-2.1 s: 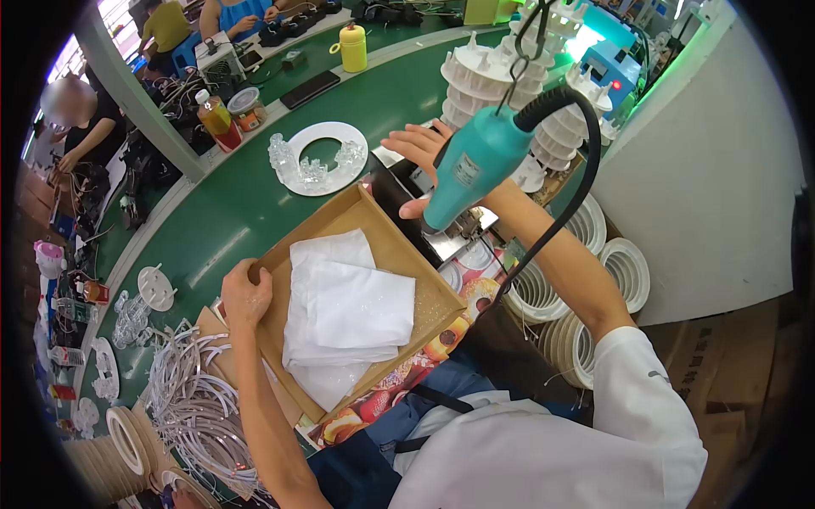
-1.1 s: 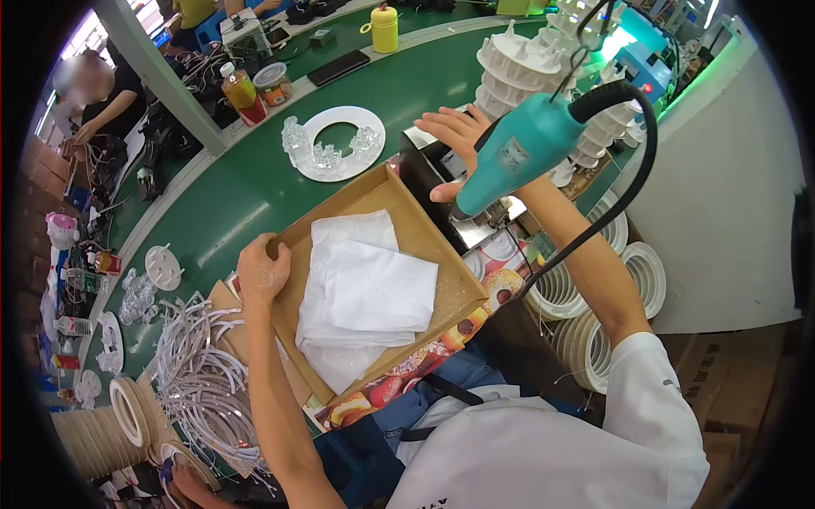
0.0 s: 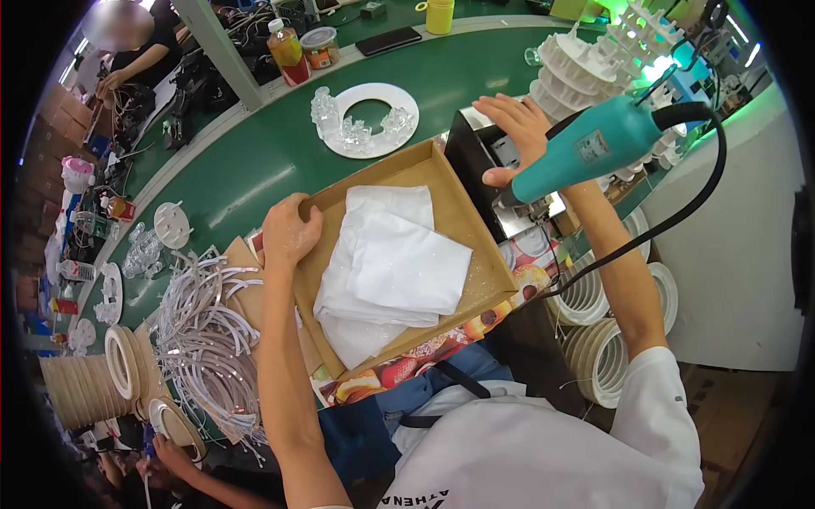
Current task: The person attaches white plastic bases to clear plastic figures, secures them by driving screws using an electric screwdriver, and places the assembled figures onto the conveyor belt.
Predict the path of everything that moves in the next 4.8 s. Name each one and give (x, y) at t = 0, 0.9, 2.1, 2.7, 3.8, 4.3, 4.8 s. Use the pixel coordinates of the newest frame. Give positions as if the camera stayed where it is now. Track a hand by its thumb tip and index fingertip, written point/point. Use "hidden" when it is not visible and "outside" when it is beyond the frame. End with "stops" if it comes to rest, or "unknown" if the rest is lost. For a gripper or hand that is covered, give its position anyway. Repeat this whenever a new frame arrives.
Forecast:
right hand: (484, 180)/(482, 105) (484, 178)/(480, 104) (493, 176)/(489, 113) (484, 178)/(486, 110) (565, 152)/(586, 116) (615, 357)/(647, 347) (599, 352)/(624, 340)

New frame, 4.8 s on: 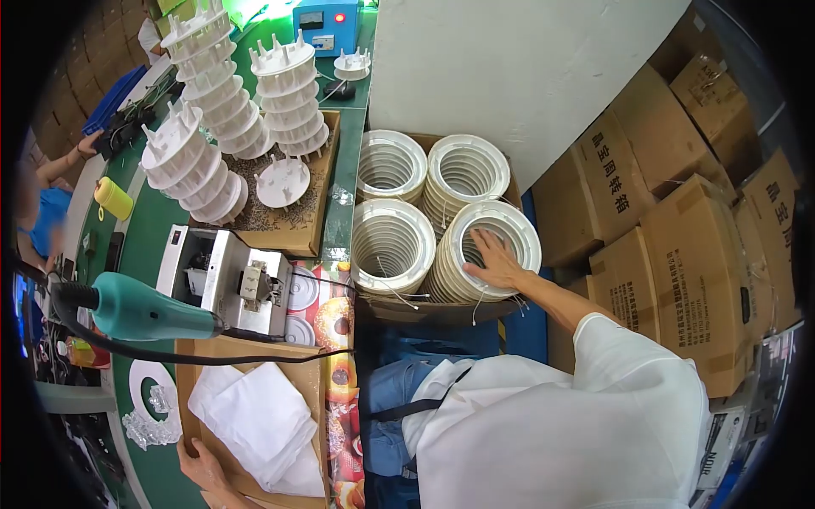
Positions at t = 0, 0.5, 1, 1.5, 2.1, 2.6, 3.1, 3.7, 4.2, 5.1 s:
right hand: (465, 268)/(475, 230) (472, 254)/(482, 216) (470, 253)/(480, 213) (467, 248)/(474, 214) (459, 247)/(474, 212) (470, 244)/(478, 216) unknown

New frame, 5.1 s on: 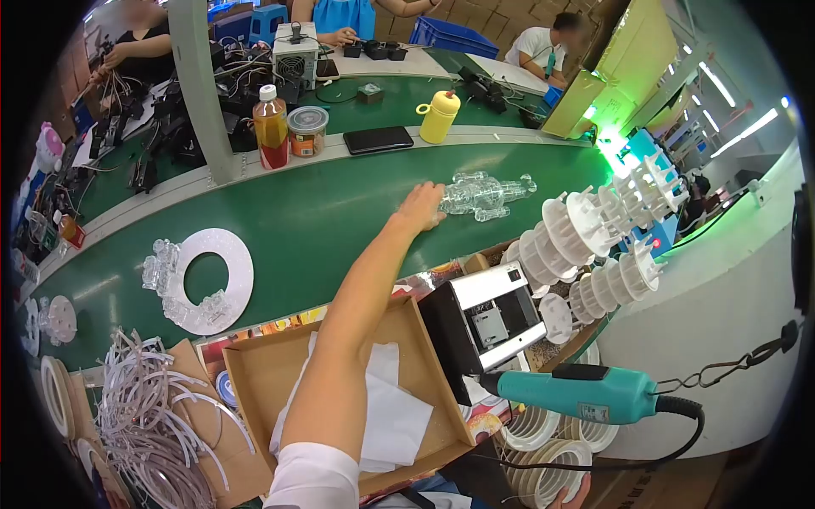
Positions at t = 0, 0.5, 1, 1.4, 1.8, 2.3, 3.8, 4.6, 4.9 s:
clear plastic figure: (481, 195) (390, 171) (338, 493) outside outside outside outside outside (575, 505)
white round plastic base with pegs: (555, 318) (555, 318) (555, 318) (555, 318) (555, 318) (555, 318) (557, 318) (616, 440) (605, 459)
left hand: (443, 218)/(441, 189) (344, 217)/(327, 200) (237, 504)/(197, 461) outside/(200, 497) (204, 467)/(212, 443) (197, 457)/(204, 422) (372, 488)/(336, 479) outside outside/(555, 501)
right hand: (564, 490)/(588, 476) (569, 507)/(578, 485) (406, 479)/(385, 400) (403, 416)/(381, 391) (446, 495)/(407, 484) unknown

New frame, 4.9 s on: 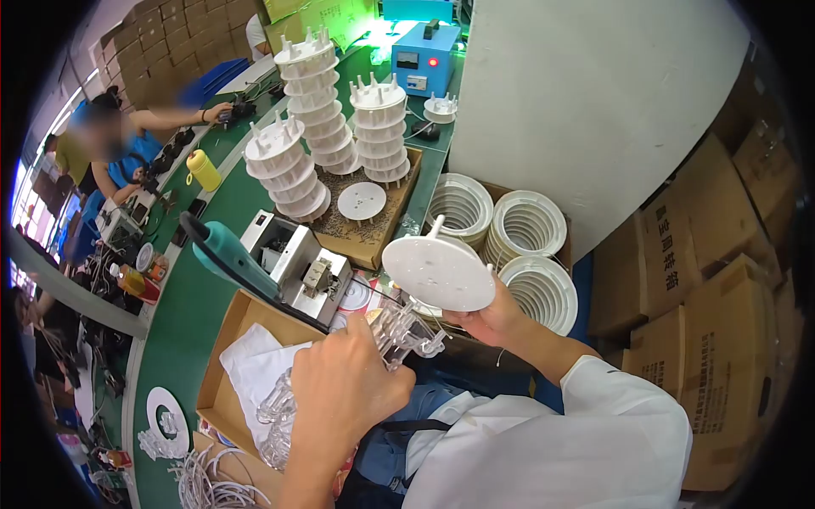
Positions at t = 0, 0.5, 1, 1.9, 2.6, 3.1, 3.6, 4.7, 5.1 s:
clear plastic figure: (376, 346) (406, 338) (413, 324) (374, 412) (258, 450) (225, 391) (227, 390) hidden hidden
white round plastic base with pegs: (438, 272) (436, 294) (433, 285) (423, 312) (163, 410) (173, 404) (175, 411) (218, 385) (201, 377)
teal electric screwdriver: (232, 258) (232, 258) (232, 258) (232, 258) (232, 258) (235, 284) (290, 226) (104, 274) (44, 349)
left hand: (394, 371)/(356, 353) (414, 361)/(380, 344) (416, 354)/(383, 340) (408, 364)/(377, 347) (219, 416)/(185, 396) (193, 382)/(175, 382) (199, 385)/(178, 376) (229, 382)/(186, 374) (228, 374)/(174, 368)
right hand: (460, 272)/(448, 279) (464, 285)/(451, 293) (467, 283)/(450, 293) (452, 296)/(443, 306) (318, 283)/(294, 211) (223, 330)/(206, 295) (268, 257)/(259, 214) (38, 289)/(31, 240) unknown

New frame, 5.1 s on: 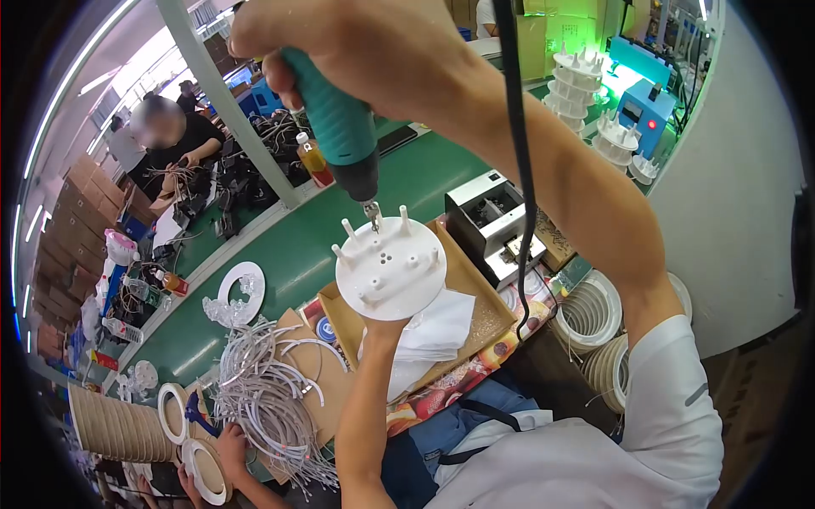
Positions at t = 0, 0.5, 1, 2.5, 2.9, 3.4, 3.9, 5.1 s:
white round plastic base with pegs: (390, 267) (389, 267) (385, 266) (368, 280) (377, 279) (390, 280) (390, 281) (372, 271)
teal electric screwdriver: (334, 115) (329, 126) (305, 140) (548, 197) (586, 146) (390, 136) (389, 150) (560, 201)
left hand: (421, 279)/(383, 243) (419, 278)/(392, 244) (396, 274)/(378, 249) (393, 284)/(372, 260) (381, 285)/(368, 260) (406, 283)/(392, 256) (408, 282)/(392, 255) (408, 274)/(370, 244)
right hand: (253, 21)/(258, 8) (256, 57)/(282, 64) (235, 87)/(268, 80) (525, 210)/(530, 178) (590, 90)/(564, 59) (377, 23)/(371, 16) (332, 68)/(341, 55) (530, 212)/(538, 182)

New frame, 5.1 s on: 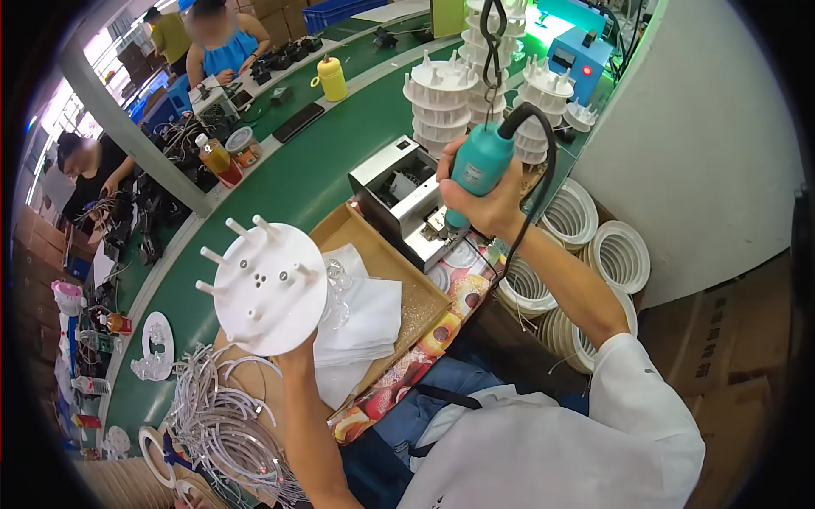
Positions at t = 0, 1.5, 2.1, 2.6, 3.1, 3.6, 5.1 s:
clear plastic figure: (335, 290) hidden hidden hidden hidden hidden (181, 269)
white round plastic base with pegs: (270, 288) (300, 283) (300, 282) (304, 282) (299, 287) (296, 274) (231, 208)
teal electric screwdriver: (478, 169) (48, 269) (58, 297) hidden hidden hidden (513, 232)
left hand: (313, 280)/(259, 260) (339, 289)/(271, 257) (336, 289)/(284, 255) (332, 293)/(296, 256) (329, 284)/(305, 258) (320, 277)/(294, 254) (219, 224)/(212, 218)

